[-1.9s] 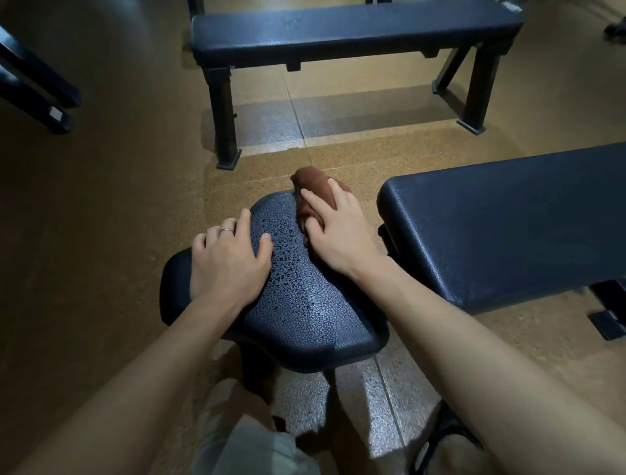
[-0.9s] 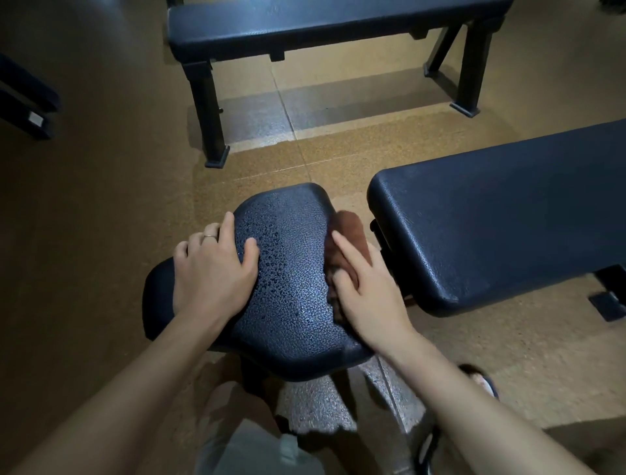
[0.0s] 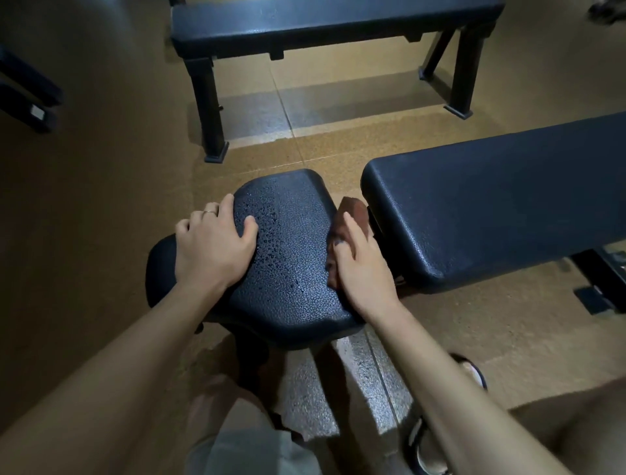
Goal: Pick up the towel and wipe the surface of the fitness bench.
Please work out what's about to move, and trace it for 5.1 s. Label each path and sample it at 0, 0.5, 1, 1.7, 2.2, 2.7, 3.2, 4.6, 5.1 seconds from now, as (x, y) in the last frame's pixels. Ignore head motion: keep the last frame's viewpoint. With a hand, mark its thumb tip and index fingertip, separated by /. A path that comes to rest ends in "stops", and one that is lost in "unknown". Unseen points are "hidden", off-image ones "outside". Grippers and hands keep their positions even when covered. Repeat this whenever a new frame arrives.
brown towel: (348, 230) (307, 193) (249, 197) (303, 165) (308, 167) (281, 194) (239, 269) (217, 242) (322, 226)
left hand: (247, 217)/(226, 198) (240, 215)/(224, 198) (173, 234)/(184, 239) (166, 236)/(183, 234) (168, 235)/(183, 232) (156, 237)/(176, 230) (122, 232)/(164, 221) (146, 254)/(157, 237) (157, 258)/(148, 242)
right hand: (340, 241)/(342, 216) (296, 224)/(290, 195) (226, 227)/(213, 207) (304, 182)/(294, 167) (303, 180)/(299, 158) (252, 226)/(248, 200) (243, 332)/(211, 298) (212, 288)/(186, 263) (325, 256)/(316, 227)

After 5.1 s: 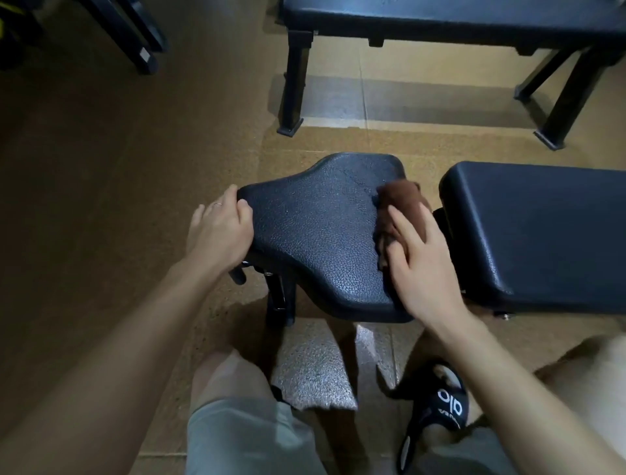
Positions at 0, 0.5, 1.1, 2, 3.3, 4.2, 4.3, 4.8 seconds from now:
brown towel: (399, 211) (410, 198) (390, 156) (220, 212) (389, 175) (343, 252) (323, 228) (309, 226)
left hand: (239, 199)/(231, 185) (241, 198)/(233, 186) (251, 199)/(236, 172) (322, 253)/(317, 235) (320, 251)/(317, 237) (236, 207)/(228, 191) stops
right hand: (395, 239)/(391, 211) (401, 215)/(404, 186) (384, 173)/(388, 150) (238, 221)/(213, 230) (394, 206)/(374, 191) (350, 310)/(316, 281) (322, 274)/(290, 248) (312, 272)/(283, 251)

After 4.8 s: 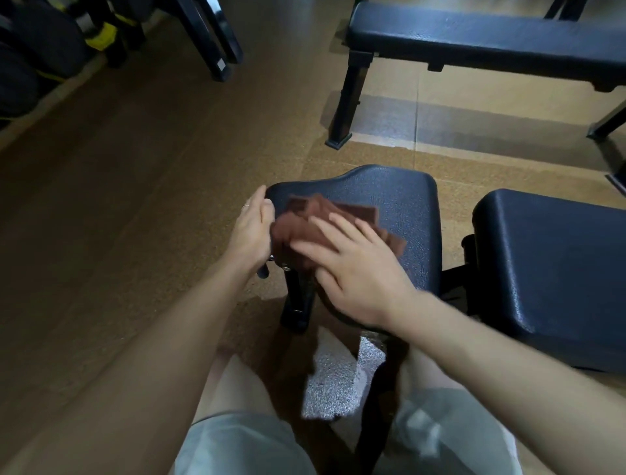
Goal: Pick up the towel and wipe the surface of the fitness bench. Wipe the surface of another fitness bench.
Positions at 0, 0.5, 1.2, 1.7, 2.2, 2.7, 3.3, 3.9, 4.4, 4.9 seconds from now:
brown towel: (328, 227) (425, 191) hidden hidden outside outside outside (392, 13) (396, 9) (383, 18)
right hand: (323, 271)/(300, 248) (414, 225)/(409, 203) unknown

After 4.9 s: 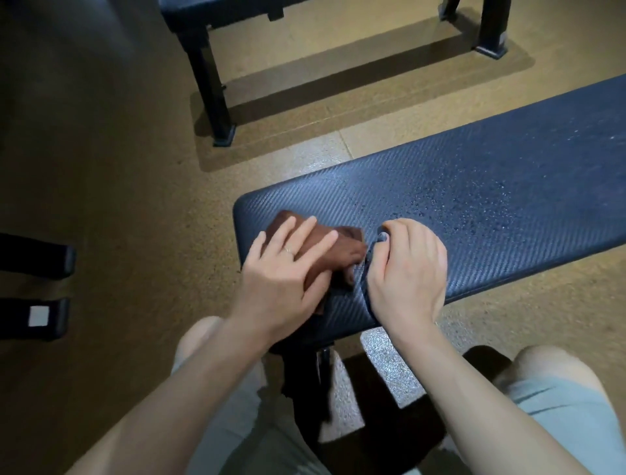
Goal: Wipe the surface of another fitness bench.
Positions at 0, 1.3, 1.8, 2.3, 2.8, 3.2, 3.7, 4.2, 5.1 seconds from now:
brown towel: (315, 250) (292, 231) (301, 270) (303, 217) (330, 171) (361, 287) (335, 231) (350, 157) (294, 189)
left hand: (324, 274)/(328, 237) (298, 242)/(294, 212) (309, 291)/(309, 256) (318, 238)/(320, 206) (328, 179)/(323, 157) (380, 310)/(369, 269) (355, 237)/(340, 208) (352, 156)/(346, 142) (291, 199)/(288, 180)
right hand: (389, 240)/(390, 230) (387, 246)/(393, 234) (398, 243)/(404, 235) (400, 243)/(401, 233) (420, 226)/(419, 215) (422, 220)/(426, 214) (423, 217)/(423, 218) (423, 222)/(424, 211) (418, 222)/(421, 211)

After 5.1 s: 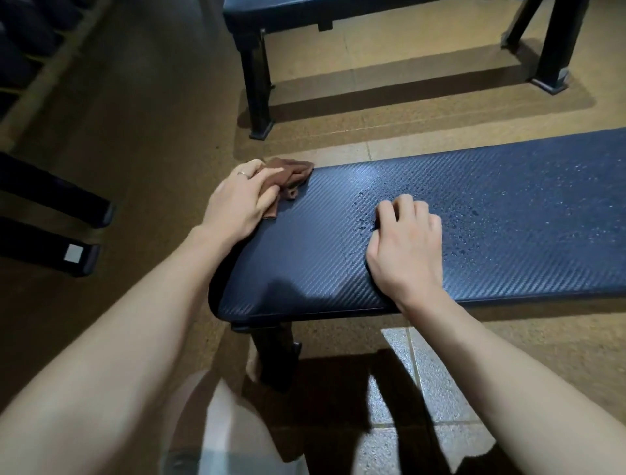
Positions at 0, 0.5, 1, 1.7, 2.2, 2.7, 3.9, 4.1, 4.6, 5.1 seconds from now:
brown towel: (280, 180) (314, 274) (330, 278) (393, 227) (386, 224) (398, 243) (440, 203) (443, 270) (455, 183) (446, 214)
left hand: (274, 188)/(277, 172) (341, 299)/(343, 269) (351, 309)/(355, 273) (420, 239)/(417, 212) (402, 235)/(402, 212) (413, 260)/(418, 232) (459, 219)/(457, 194) (464, 296)/(462, 260) (476, 194)/(476, 175) (465, 228)/(474, 206)
right hand: (381, 231)/(388, 221) (387, 229)/(388, 217) (423, 238)/(421, 231) (493, 230)/(490, 222) (491, 230)/(489, 223) (492, 234)/(489, 225) (545, 226)/(530, 222) (539, 228)/(532, 223) (548, 230)/(536, 220) (546, 230)/(538, 224)

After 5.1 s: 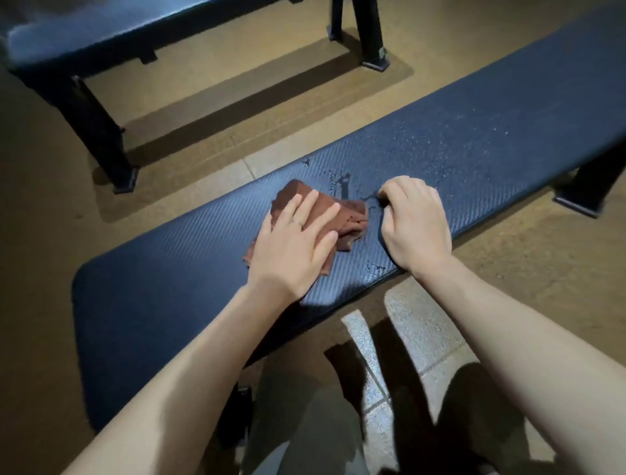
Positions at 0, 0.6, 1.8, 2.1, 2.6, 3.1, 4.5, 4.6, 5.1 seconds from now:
brown towel: (311, 222) (373, 219) (386, 244) (462, 197) (418, 202) (377, 153) (420, 156) (452, 145) (461, 194)
left hand: (330, 231)/(332, 206) (400, 233)/(397, 206) (401, 275)/(411, 230) (486, 221)/(483, 186) (443, 211)/(426, 183) (392, 149)/(377, 131) (445, 160)/(430, 139) (477, 152)/(465, 129) (484, 219)/(481, 186)
right hand: (391, 207)/(386, 202) (451, 175)/(443, 173) (482, 150)/(471, 146) (514, 134)/(503, 130) (464, 147)/(457, 143) (472, 148)/(464, 146) (556, 123)/(552, 121) (571, 119)/(561, 119) (568, 124)/(559, 119)

